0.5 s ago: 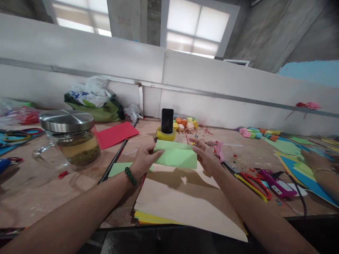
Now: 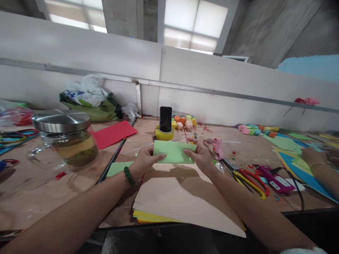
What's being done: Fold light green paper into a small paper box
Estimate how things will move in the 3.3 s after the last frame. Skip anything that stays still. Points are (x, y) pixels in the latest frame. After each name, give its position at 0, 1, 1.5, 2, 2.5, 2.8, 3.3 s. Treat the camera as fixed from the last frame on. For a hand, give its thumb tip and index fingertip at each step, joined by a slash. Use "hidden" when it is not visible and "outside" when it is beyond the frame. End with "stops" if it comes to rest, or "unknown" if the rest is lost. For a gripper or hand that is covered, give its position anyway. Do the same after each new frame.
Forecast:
left hand: (169, 154)/(167, 151) (164, 147)/(160, 155) (165, 147)/(160, 156) (165, 147)/(160, 153) stops
right hand: (183, 150)/(187, 140) (185, 148)/(186, 150) (187, 146)/(187, 152) (187, 146)/(186, 149) (187, 147)/(186, 150) (188, 146)/(187, 149) (190, 144)/(189, 150)

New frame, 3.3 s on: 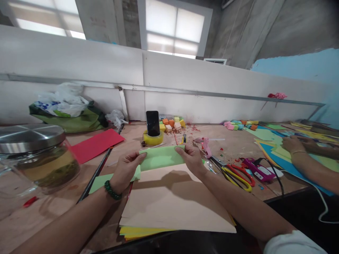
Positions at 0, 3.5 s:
light green paper sheet: (161, 158) (152, 178)
left hand: (149, 154)/(145, 161) (151, 216)/(140, 204)
right hand: (176, 148)/(177, 153) (165, 184)/(164, 182)

